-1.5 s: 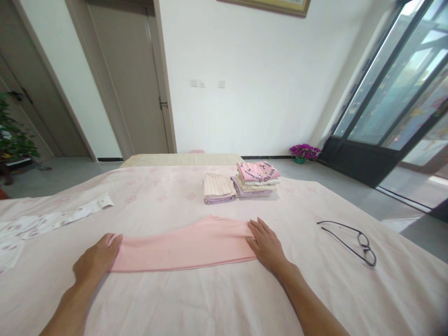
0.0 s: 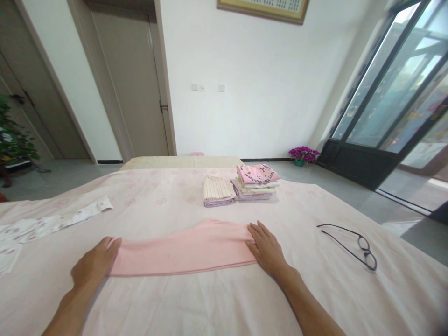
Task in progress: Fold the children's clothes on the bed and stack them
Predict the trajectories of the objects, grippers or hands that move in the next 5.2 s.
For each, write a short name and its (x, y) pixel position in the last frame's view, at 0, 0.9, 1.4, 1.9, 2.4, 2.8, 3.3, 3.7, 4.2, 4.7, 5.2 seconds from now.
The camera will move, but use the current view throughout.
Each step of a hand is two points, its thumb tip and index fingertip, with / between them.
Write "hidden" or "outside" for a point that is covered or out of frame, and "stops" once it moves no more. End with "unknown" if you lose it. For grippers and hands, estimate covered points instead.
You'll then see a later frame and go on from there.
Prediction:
left hand: (121, 239)/(115, 243) (120, 238)/(115, 243) (120, 237)/(115, 242) (120, 239)/(116, 243) (121, 238)/(113, 245) (116, 238)/(109, 239) (166, 255)/(173, 238) (168, 256)/(175, 245) (218, 267)/(217, 267) (215, 267)/(214, 270) (216, 270)/(214, 272)
right hand: (250, 241)/(248, 227) (250, 241)/(248, 227) (250, 240)/(248, 227) (250, 241)/(248, 227) (250, 241)/(248, 227) (251, 237)/(249, 226) (261, 232)/(264, 228) (268, 230)/(270, 224) (260, 257)/(256, 257) (258, 255)/(256, 258) (258, 259)/(254, 261)

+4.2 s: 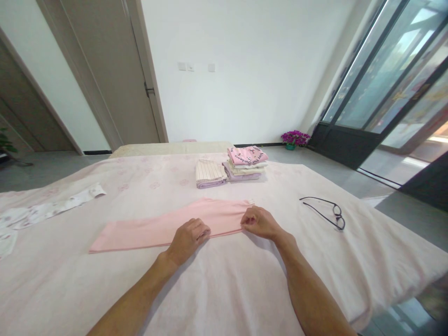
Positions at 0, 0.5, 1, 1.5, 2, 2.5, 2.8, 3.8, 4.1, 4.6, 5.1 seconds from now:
pink children's pants: (183, 221) (183, 220) (185, 220) (185, 220) (185, 224) (184, 224) (185, 223) (193, 221) (194, 221) stops
left hand: (210, 234)/(209, 235) (208, 235)/(206, 238) (208, 237)/(207, 239) (202, 229)/(205, 227) (159, 236)/(158, 220) (108, 234)/(105, 227) (106, 236)/(92, 241) (135, 234)/(139, 222) (135, 234)/(140, 222) (140, 238)/(146, 223) (146, 225)/(156, 216)
right hand: (247, 225)/(244, 225) (246, 224)/(244, 226) (245, 227)/(242, 229) (236, 220)/(233, 221) (235, 219)/(231, 220) stops

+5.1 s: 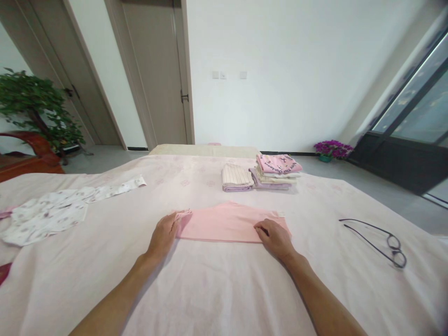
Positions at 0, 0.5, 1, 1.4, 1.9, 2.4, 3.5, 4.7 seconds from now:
pink children's pants: (225, 223) (233, 222) (241, 221) (244, 224) (250, 225) (250, 223) (248, 225) (223, 217)
left hand: (181, 219)/(189, 212) (216, 225)/(222, 217) (236, 250)/(243, 232) (222, 240)/(228, 224) (225, 243)/(230, 232) (223, 237)/(227, 229) (222, 214)/(218, 218) (199, 213)/(197, 210)
right hand: (259, 228)/(256, 230) (235, 224)/(229, 228) (236, 221)/(236, 227) (271, 207)/(265, 208) (281, 212)/(280, 218) (279, 216)/(280, 219) (278, 218)/(285, 221) (228, 230)/(227, 213)

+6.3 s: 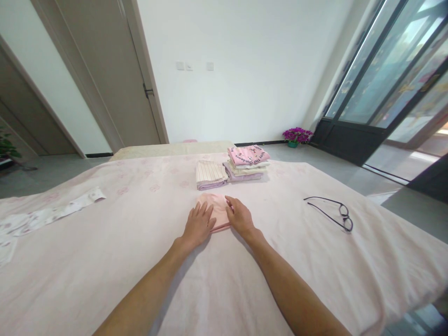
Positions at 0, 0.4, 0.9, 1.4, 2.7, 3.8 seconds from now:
right hand: (229, 208)/(225, 198) (230, 210)/(234, 199) (230, 209)/(234, 200) stops

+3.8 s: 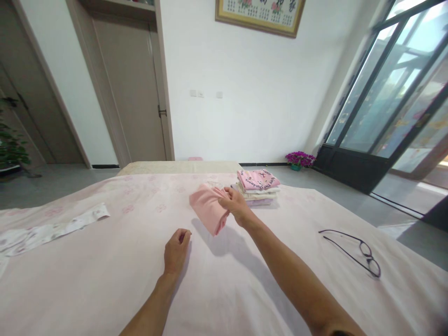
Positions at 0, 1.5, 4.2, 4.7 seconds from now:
white patterned children's garment: (28, 239) (28, 239) (82, 243) (179, 257)
left hand: (189, 232)/(190, 237) (193, 233)/(194, 239) (128, 227)/(135, 221) (158, 244)/(161, 235)

